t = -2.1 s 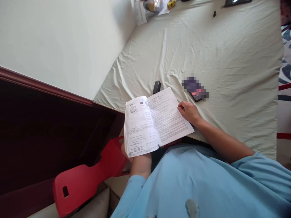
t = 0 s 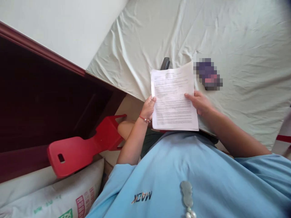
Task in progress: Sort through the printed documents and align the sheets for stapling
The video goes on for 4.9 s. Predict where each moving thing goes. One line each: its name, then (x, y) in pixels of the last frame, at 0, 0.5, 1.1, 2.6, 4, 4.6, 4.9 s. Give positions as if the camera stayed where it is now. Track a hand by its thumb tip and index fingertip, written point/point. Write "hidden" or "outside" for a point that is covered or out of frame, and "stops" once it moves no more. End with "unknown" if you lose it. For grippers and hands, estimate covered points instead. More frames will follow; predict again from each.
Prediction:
stack of printed white documents: (174, 99) (180, 110) (180, 112) (179, 113) (177, 105) (177, 106) (177, 112)
left hand: (157, 97)/(159, 95) (165, 106)/(168, 105) (163, 104)/(167, 106) (165, 121)/(171, 122) (161, 82)/(158, 80) (161, 80)/(161, 81) (159, 83)/(160, 87)
right hand: (184, 91)/(182, 89) (172, 78)/(175, 80) (171, 84)/(175, 87) (168, 85)/(170, 90) (169, 74)/(169, 76) (169, 75)/(159, 73) (175, 75)/(172, 68)

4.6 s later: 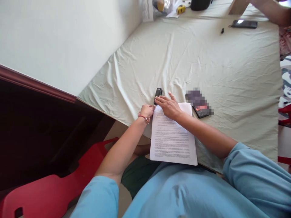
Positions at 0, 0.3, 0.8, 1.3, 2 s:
stack of printed white documents: (173, 134) (174, 141) (166, 130) (169, 120) (167, 121)
left hand: (156, 108)/(155, 109) (154, 111)/(155, 114) (139, 110)/(138, 114) (146, 119)/(149, 122) (146, 120)/(147, 126)
right hand: (163, 104)/(153, 102) (169, 105)/(165, 99) (178, 115)/(177, 114) (183, 113)/(182, 118) (183, 115)/(184, 117)

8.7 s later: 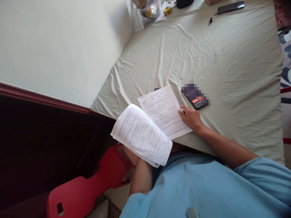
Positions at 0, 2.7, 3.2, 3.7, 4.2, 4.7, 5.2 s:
stack of printed white documents: (155, 124) (154, 126) (152, 125) (148, 135) (152, 130) (164, 129) (166, 130)
right hand: (180, 111)/(180, 108) (178, 116)/(179, 108) (179, 114)/(176, 108) (180, 108)/(178, 106) (179, 115)/(168, 111) (177, 116)/(172, 115) (176, 117)/(173, 118)

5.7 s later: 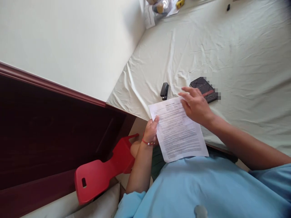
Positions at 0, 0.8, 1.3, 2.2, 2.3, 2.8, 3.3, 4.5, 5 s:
stack of printed white documents: (178, 129) (182, 131) (184, 131) (181, 131) (181, 131) (183, 130) (184, 130) (181, 130) (181, 123)
left hand: (159, 116)/(163, 115) (160, 114)/(168, 117) (161, 113)/(170, 118) (161, 116)/(165, 125) (162, 116)/(166, 125) (162, 116)/(168, 123) (161, 116)/(169, 119) (164, 133)/(170, 133) (162, 133)/(166, 138)
right hand: (182, 100)/(175, 93) (157, 107)/(160, 110) (161, 107)/(164, 111) (160, 108)/(160, 110) (160, 108)/(161, 109) (161, 107)/(162, 107) (160, 106)/(162, 110) (166, 100)/(168, 105) (166, 97)/(168, 100)

